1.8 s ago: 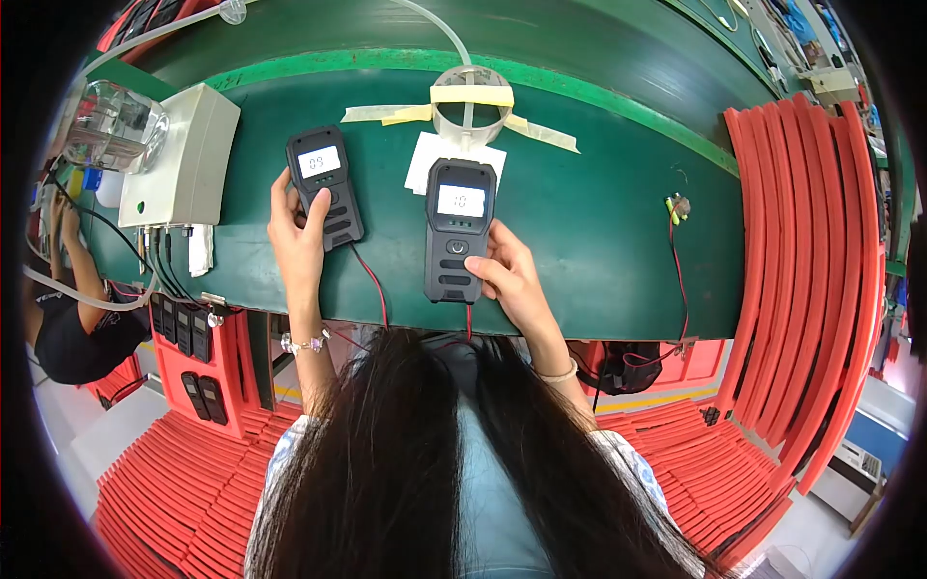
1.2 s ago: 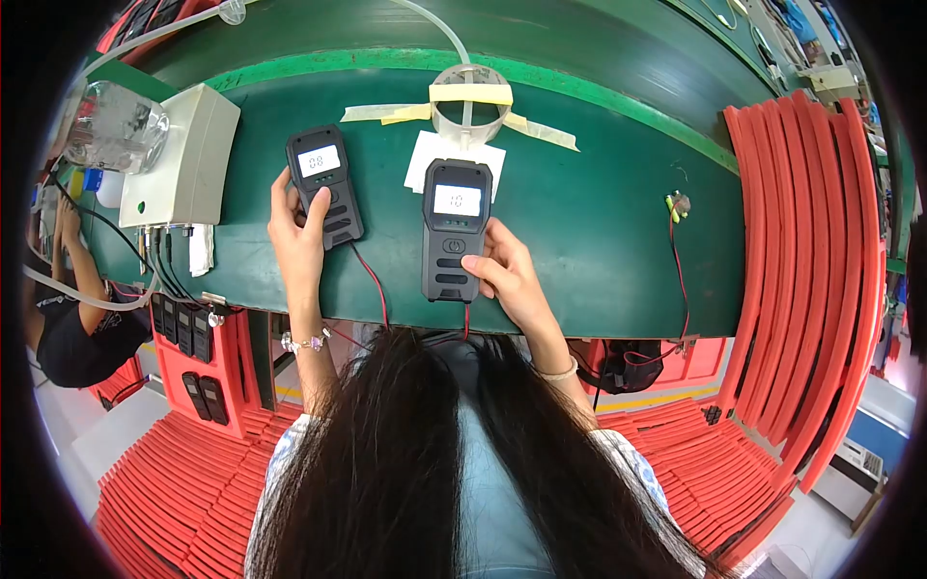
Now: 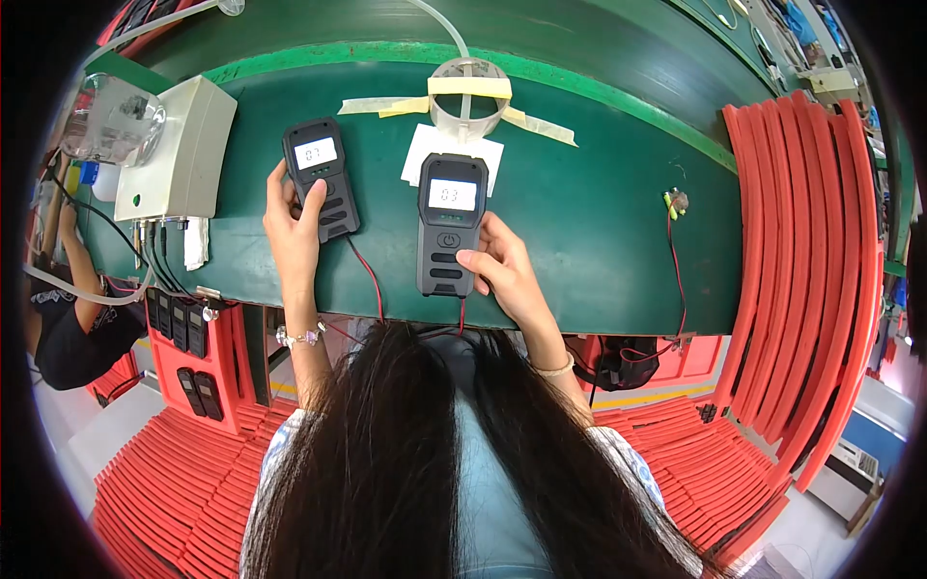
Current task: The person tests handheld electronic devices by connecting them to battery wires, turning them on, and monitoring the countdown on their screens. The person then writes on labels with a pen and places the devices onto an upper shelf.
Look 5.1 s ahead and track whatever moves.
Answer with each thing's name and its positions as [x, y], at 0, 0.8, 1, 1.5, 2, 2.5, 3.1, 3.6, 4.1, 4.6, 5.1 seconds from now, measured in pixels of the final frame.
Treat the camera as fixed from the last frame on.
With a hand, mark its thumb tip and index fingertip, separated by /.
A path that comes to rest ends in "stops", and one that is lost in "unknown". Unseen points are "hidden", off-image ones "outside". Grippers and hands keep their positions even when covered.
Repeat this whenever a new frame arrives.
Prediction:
black handheld detector with screen: hidden [449, 226] [451, 227] [450, 225] [450, 225] [450, 228] [488, 231] [566, 226] stops
left hand: [320, 180]/[293, 160] [317, 181]/[293, 159] [318, 181]/[294, 160] [317, 180]/[293, 161] [316, 178]/[295, 159] [377, 201]/[367, 170] [487, 255]/[467, 205] [562, 257]/[542, 207] [562, 264]/[547, 221] stops

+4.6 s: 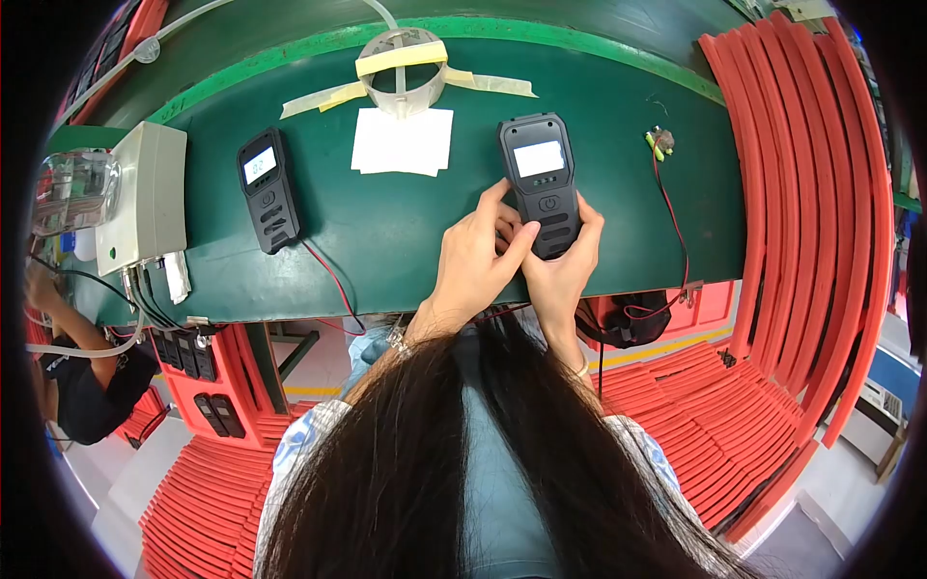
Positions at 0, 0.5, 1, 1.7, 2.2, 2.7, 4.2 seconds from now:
left hand: [533, 229]/[508, 184] [533, 230]/[509, 182] [514, 224]/[515, 185] [334, 288]/[342, 271] [118, 436]/[109, 423] [89, 417]/[84, 410] [170, 318]/[175, 320]
right hand: [518, 228]/[573, 194] [515, 228]/[568, 199] [876, 199]/[890, 192] [891, 278]/[908, 254] [754, 219]/[757, 181] [730, 244]/[730, 214] [620, 236]/[615, 216]

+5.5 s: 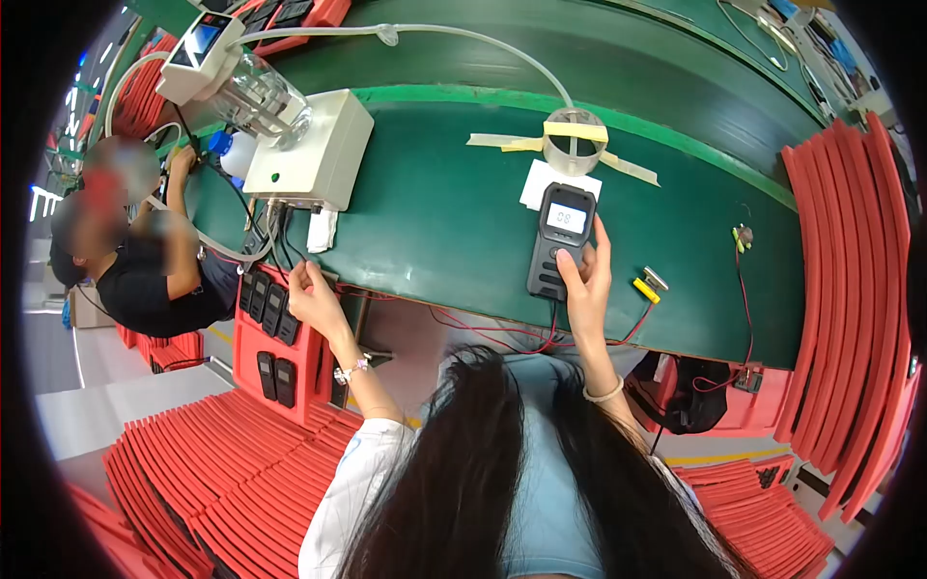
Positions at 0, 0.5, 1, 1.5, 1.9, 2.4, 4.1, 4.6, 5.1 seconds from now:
black handheld detector with screen: hidden hidden hidden [191, 316] [451, 201] [460, 135] stops
left hand: [308, 263]/[304, 262] [298, 268]/[294, 268] [250, 254]/[237, 243] [226, 303]/[223, 297] [444, 217]/[448, 210] [542, 241]/[535, 223] stops
right hand: [559, 252]/[589, 214] [565, 244]/[593, 208] [563, 245]/[590, 207] [561, 245]/[592, 209] [560, 246]/[590, 210] [559, 248]/[589, 211] outside outside outside

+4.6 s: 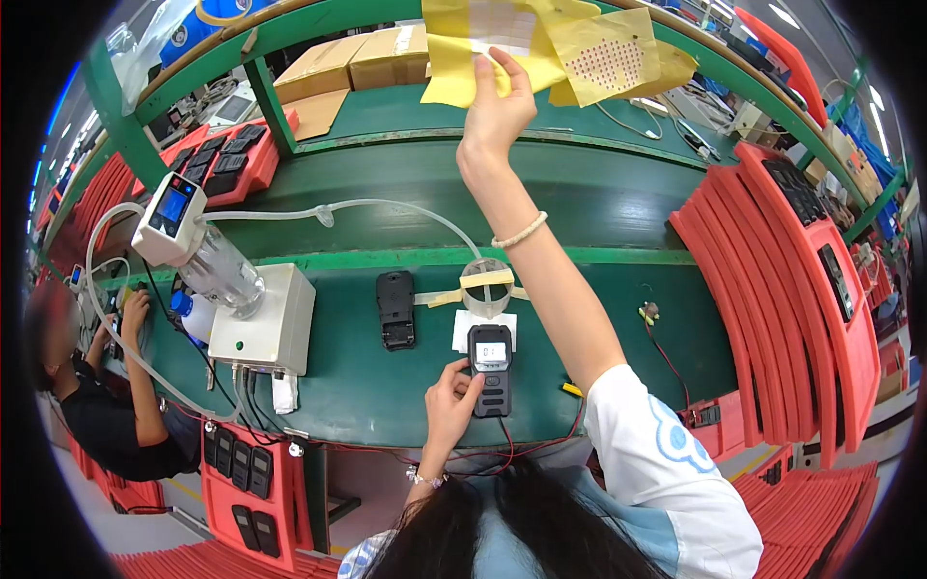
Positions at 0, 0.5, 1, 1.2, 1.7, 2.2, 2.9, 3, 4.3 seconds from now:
black handheld detector with screen: [397, 310] [397, 310] [397, 310] [457, 307] [570, 301] [583, 299] stops
small white sticker label: hidden [479, 83] [357, 278] [349, 264] [473, 294] [589, 322] stops
left hand: [480, 377]/[469, 363] [479, 377]/[467, 364] [478, 377]/[468, 372] [477, 377]/[468, 368] [481, 375]/[469, 363] [481, 374]/[469, 362] [479, 376]/[466, 362] [480, 380]/[462, 363] [449, 332]/[457, 321]
right hand: [480, 58]/[489, 54] [479, 100]/[482, 95] [370, 334]/[355, 280] [377, 319]/[352, 266] [580, 290]/[608, 252] [593, 319]/[594, 316] [542, 363]/[554, 333] [497, 406]/[520, 360] [842, 272]/[845, 255]

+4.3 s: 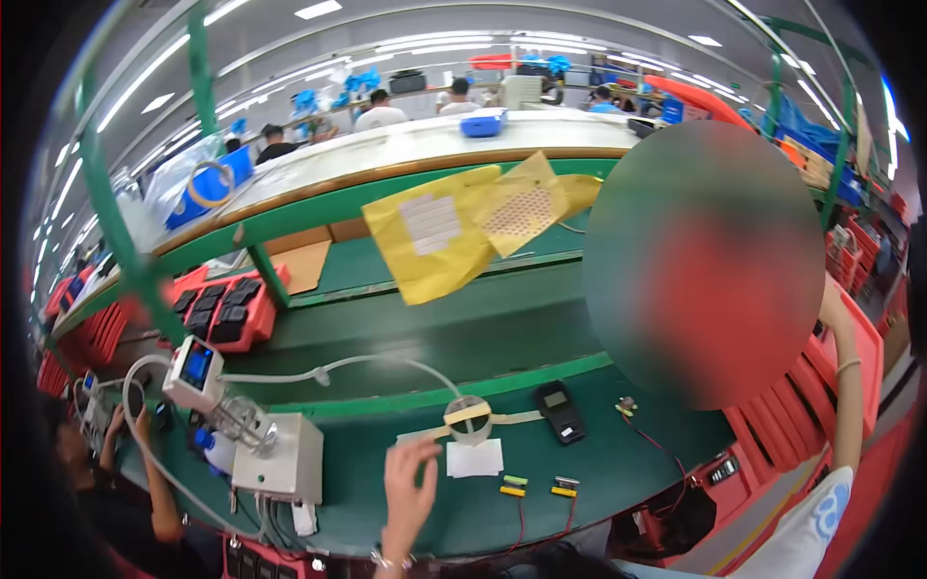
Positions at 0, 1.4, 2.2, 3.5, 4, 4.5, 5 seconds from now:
clear pen with beige grip: hidden hidden [332, 490] [570, 452] [574, 437] [573, 454] [561, 457]
left hand: [431, 463]/[435, 453] [243, 502]/[231, 503] [359, 524]/[369, 516] [524, 481]/[523, 495] [540, 464]/[547, 464] [550, 475]/[554, 480] [535, 482]/[531, 485]
right hand: [805, 286]/[805, 267] [603, 219]/[599, 184] [584, 566]/[589, 559] [536, 462]/[534, 474] [578, 417]/[565, 411] [552, 440]/[553, 439] [557, 435]/[547, 440]

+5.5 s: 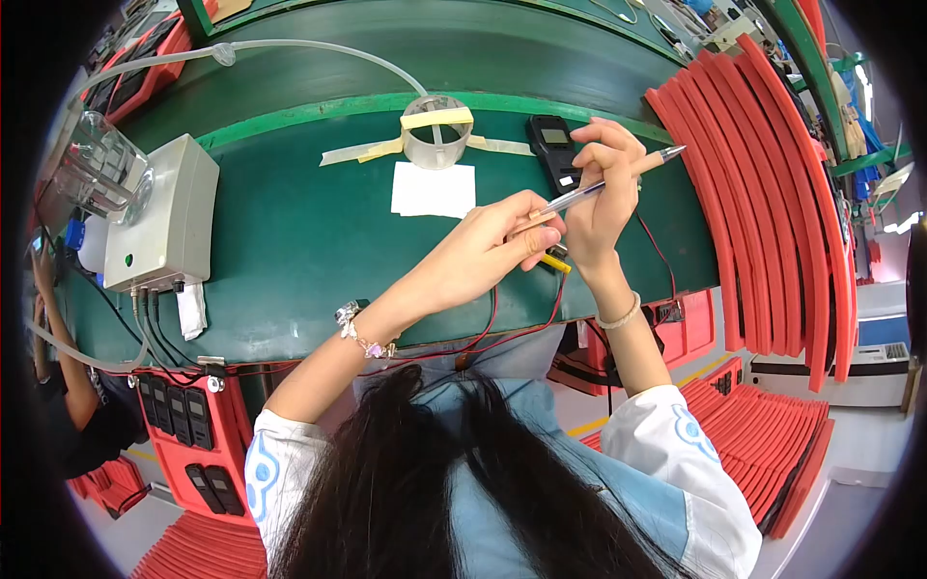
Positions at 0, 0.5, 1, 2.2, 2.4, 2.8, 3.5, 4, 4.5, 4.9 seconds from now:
clear pen with beige grip: [597, 188] [599, 184] [614, 192] [610, 175] [620, 165] [631, 154] [621, 168] stops
left hand: [552, 231]/[553, 235] [537, 220]/[548, 224] [559, 229]/[550, 242] [580, 206]/[576, 202] [574, 180]/[562, 146] [565, 194]/[555, 116] [550, 191]/[562, 124] stops
right hand: [581, 162]/[581, 162] [599, 161]/[588, 154] [567, 170]/[587, 172] [596, 157]/[597, 151] [634, 134]/[629, 118] [600, 138]/[591, 135] [566, 165]/[593, 180] stops

